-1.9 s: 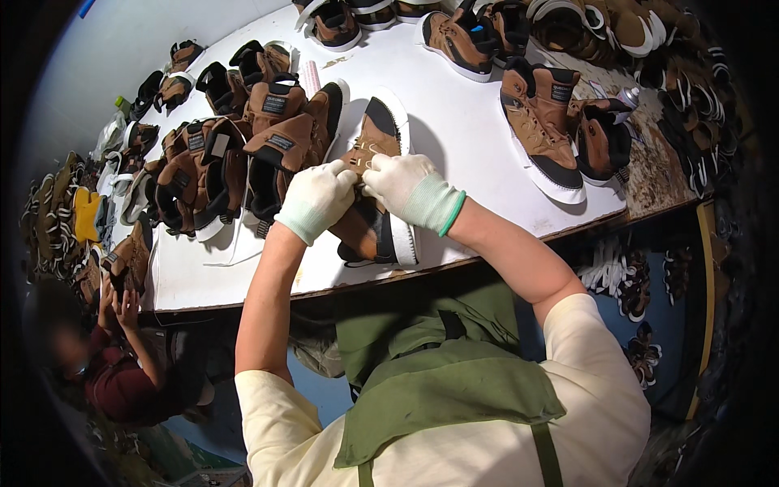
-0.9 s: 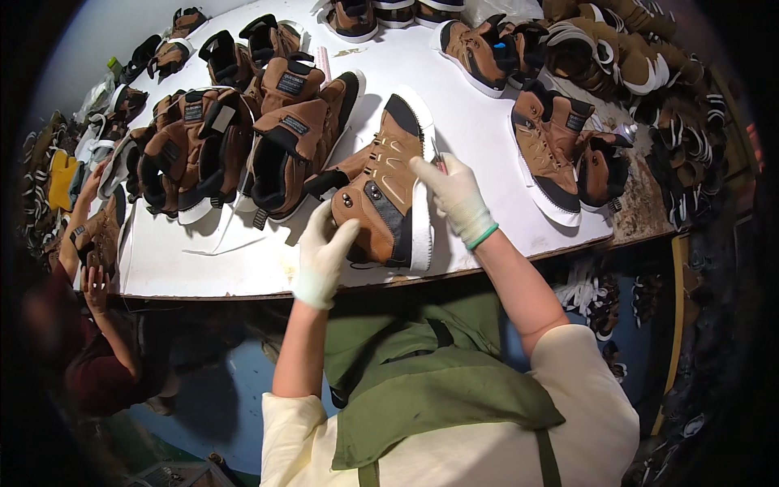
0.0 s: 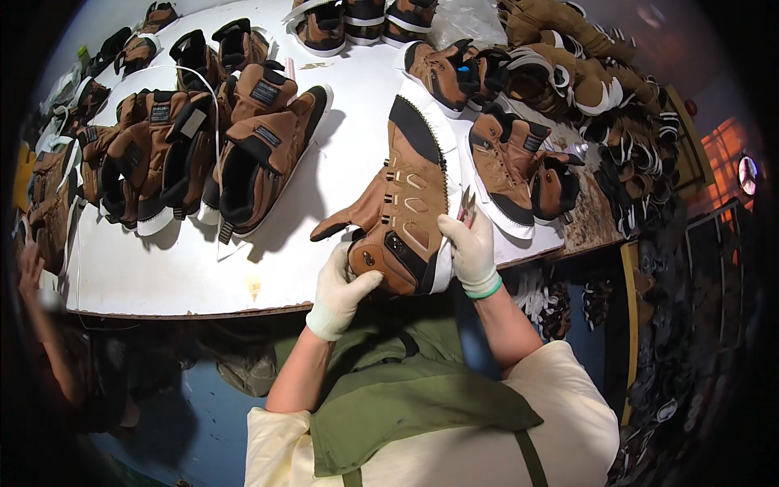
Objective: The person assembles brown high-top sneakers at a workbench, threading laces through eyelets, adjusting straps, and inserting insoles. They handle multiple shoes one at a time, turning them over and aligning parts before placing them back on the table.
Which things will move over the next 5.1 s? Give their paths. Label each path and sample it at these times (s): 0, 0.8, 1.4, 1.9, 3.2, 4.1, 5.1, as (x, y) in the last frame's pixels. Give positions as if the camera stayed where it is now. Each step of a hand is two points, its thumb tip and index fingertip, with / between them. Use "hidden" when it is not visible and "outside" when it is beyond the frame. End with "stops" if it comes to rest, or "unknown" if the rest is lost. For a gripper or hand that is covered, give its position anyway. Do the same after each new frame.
brown high-top sneaker with white sole: (407, 201) (435, 219) (446, 222) (447, 221) (425, 222) (430, 205) (454, 171)
small pink-handled thread snips: (467, 208) (491, 226) (502, 238) (503, 238) (473, 255) (504, 212) hidden
left hand: (380, 272)/(369, 243) (394, 284)/(385, 249) (405, 289)/(394, 254) (405, 292)/(394, 261) (391, 235)/(397, 220) (325, 230)/(329, 234) (423, 242)/(451, 248)
right hand: (443, 219)/(436, 200) (468, 234)/(467, 237) (477, 245)/(482, 264) (479, 245)/(477, 250) (445, 255)/(470, 220) (484, 207)/(476, 189) (512, 177)/(492, 169)

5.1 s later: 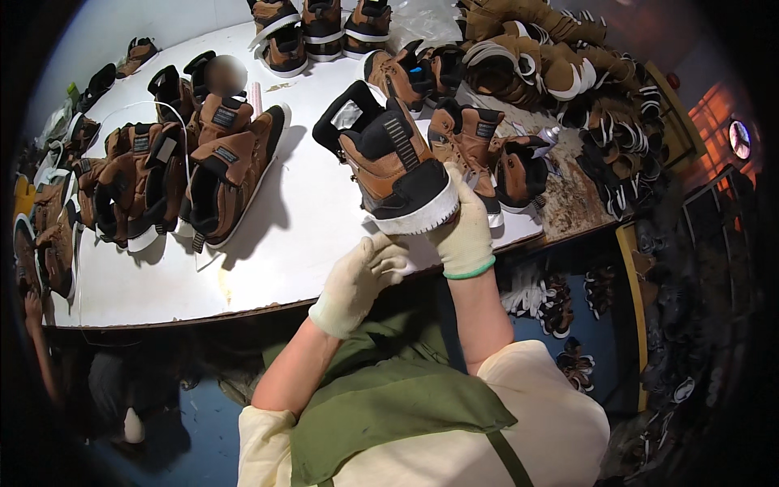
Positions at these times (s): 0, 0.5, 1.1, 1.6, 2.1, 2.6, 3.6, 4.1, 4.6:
brown high-top sneaker with white sole: (393, 164) (402, 165) (411, 180) (409, 180) (406, 181) (408, 180) (403, 178) stops
small pink-handled thread snips: hidden hidden (508, 228) (462, 238) (478, 222) (444, 237) (449, 243) (451, 230) (434, 219)
left hand: (363, 234)/(401, 240) (372, 215)/(406, 203) (393, 206)/(408, 201) (395, 211)/(412, 210) (388, 204)/(408, 203) (389, 207)/(411, 214) (370, 208)/(397, 203) (365, 205)/(384, 194) (365, 201)/(384, 192)
right hand: (454, 163)/(434, 158) (448, 198)/(423, 185) (476, 218)/(482, 203) (441, 231)/(432, 218) (458, 204)/(456, 202) (444, 219)/(426, 210) (422, 245)/(432, 211) (425, 238)/(442, 196) (426, 231)/(436, 189)

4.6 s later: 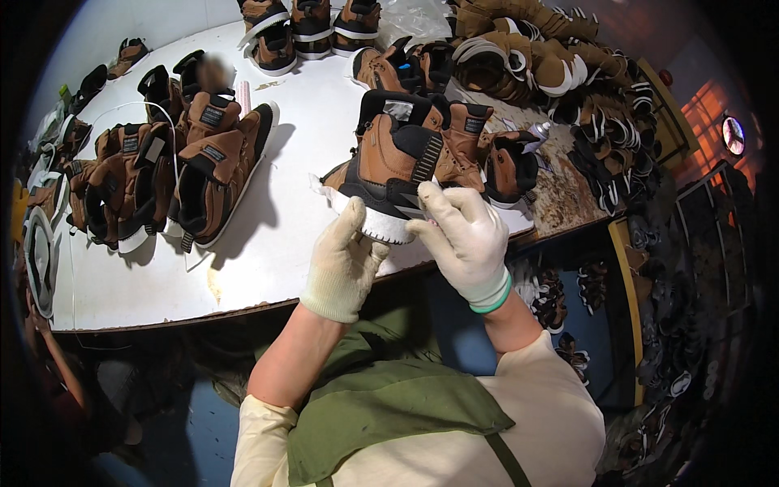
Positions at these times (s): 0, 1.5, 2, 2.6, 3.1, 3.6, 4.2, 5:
small pink-handled thread snips: (421, 214) (409, 203) (412, 203) (416, 200) (405, 195) stops
left hand: (351, 197)/(371, 188) (365, 199)/(389, 204) (367, 193)/(388, 198) (359, 191)/(379, 187) (359, 189)/(388, 197) stops
right hand: (414, 227)/(423, 184) (417, 218)/(421, 190) (420, 217)/(424, 189) (420, 221)/(428, 184) (409, 213)/(413, 179) (414, 210)/(416, 182) (413, 222)/(415, 201) (414, 211)/(417, 180)

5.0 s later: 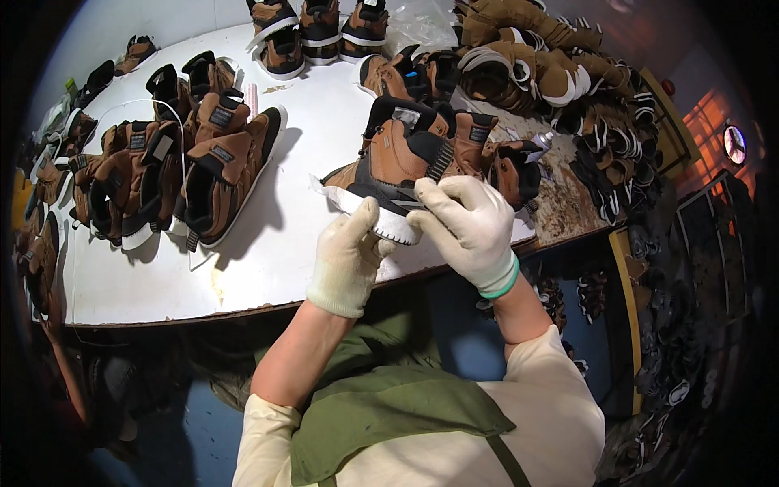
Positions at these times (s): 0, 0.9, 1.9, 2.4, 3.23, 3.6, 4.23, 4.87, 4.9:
small pink-handled thread snips: (411, 200) (411, 200) (402, 195) (402, 197) (401, 196) (400, 195) (397, 198) (441, 281) (445, 274)
left hand: (367, 196)/(391, 201) (368, 198)/(391, 208) (350, 193)/(370, 189) (355, 193)/(374, 191) (358, 192)/(380, 189) (356, 192)/(380, 191) (361, 193)/(383, 192) (336, 200)/(360, 186) (333, 201)/(359, 187)
right hand: (419, 216)/(423, 186) (419, 217)/(425, 193) (409, 210)/(414, 179) (412, 214)/(413, 185) (411, 244)/(410, 218) (411, 210)/(414, 181) (409, 215)/(410, 185) (431, 318)/(410, 276) (432, 307)/(414, 263)

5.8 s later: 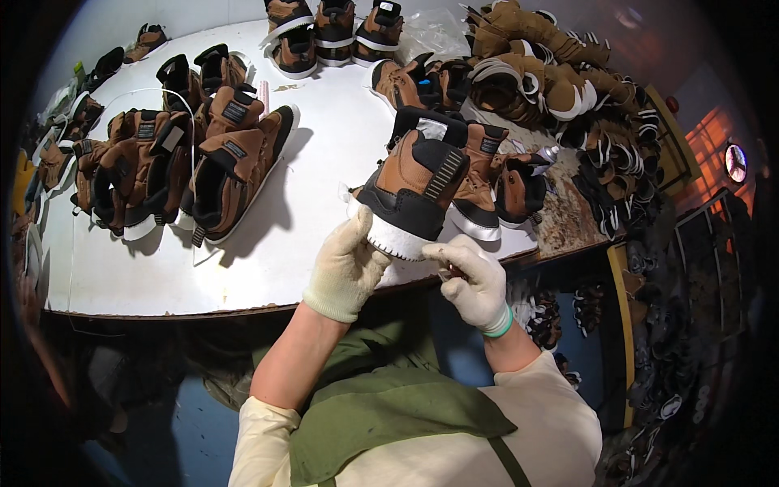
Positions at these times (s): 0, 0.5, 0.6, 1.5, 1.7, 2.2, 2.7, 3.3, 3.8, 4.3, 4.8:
brown high-top sneaker with white sole: (411, 185) (410, 187) (410, 188) (411, 187) (409, 187) (390, 180) (337, 164) (297, 169) (293, 164) (304, 162) (305, 166)
small pink-handled thread snips: (452, 270) (459, 259) (461, 259) (440, 243) (439, 243) (456, 255) (374, 263) (337, 270) (326, 267) (333, 265) (329, 274)
left hand: (358, 209)/(387, 203) (365, 211)/(391, 205) (366, 215)/(388, 210) (357, 216)/(386, 203) (352, 215)/(383, 203) (332, 213)/(361, 194) (283, 198)/(303, 188) (247, 213)/(291, 216) (217, 249)/(255, 257) (238, 273)/(244, 253) (256, 285)/(253, 263)
right hand: (429, 290)/(427, 251) (434, 268)/(455, 227) (436, 268)/(455, 232) (426, 255)/(435, 215) (426, 255)/(435, 215) (471, 235)/(442, 239) (389, 214)/(366, 224) (359, 202)/(341, 217) (352, 195)/(337, 217) (360, 194)/(343, 208) (360, 204)/(336, 209)

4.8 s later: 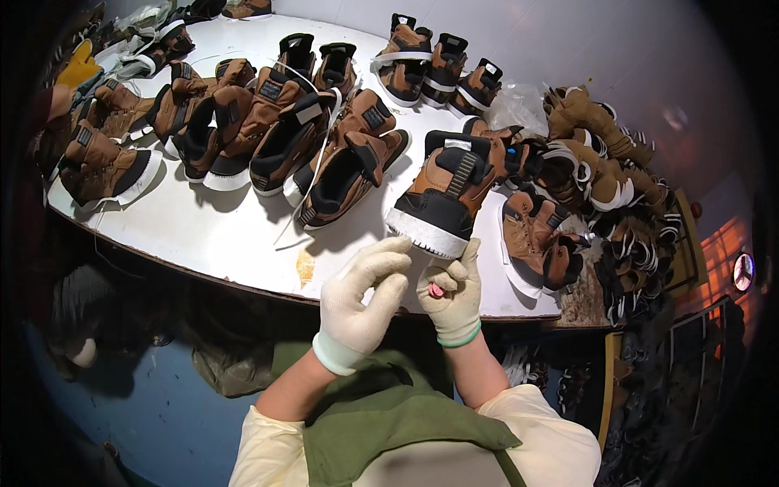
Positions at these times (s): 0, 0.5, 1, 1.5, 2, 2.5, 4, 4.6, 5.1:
brown high-top sneaker with white sole: (444, 195) (441, 196) (445, 200) (450, 203) (441, 188) (415, 177) (415, 186) (421, 187) (430, 206)
small pink-handled thread snips: (436, 289) (432, 289) (438, 294) (440, 301) (430, 284) (409, 274) hidden hidden (423, 298)
left hand: (397, 280)/(403, 261) (405, 281)/(405, 258) (420, 298)/(422, 282) (411, 239)/(433, 229) (389, 236)/(415, 237) (392, 268)/(383, 223) (435, 268)/(392, 211) (442, 269)/(402, 214) (410, 294)/(402, 257)
right hand: (480, 240)/(462, 238) (480, 239)/(458, 240) (483, 245)/(465, 246) (476, 247)/(456, 245) (467, 233)/(444, 229) (448, 221)/(421, 215) (450, 238)/(409, 220) (451, 239)/(411, 224) (455, 252)/(444, 277)

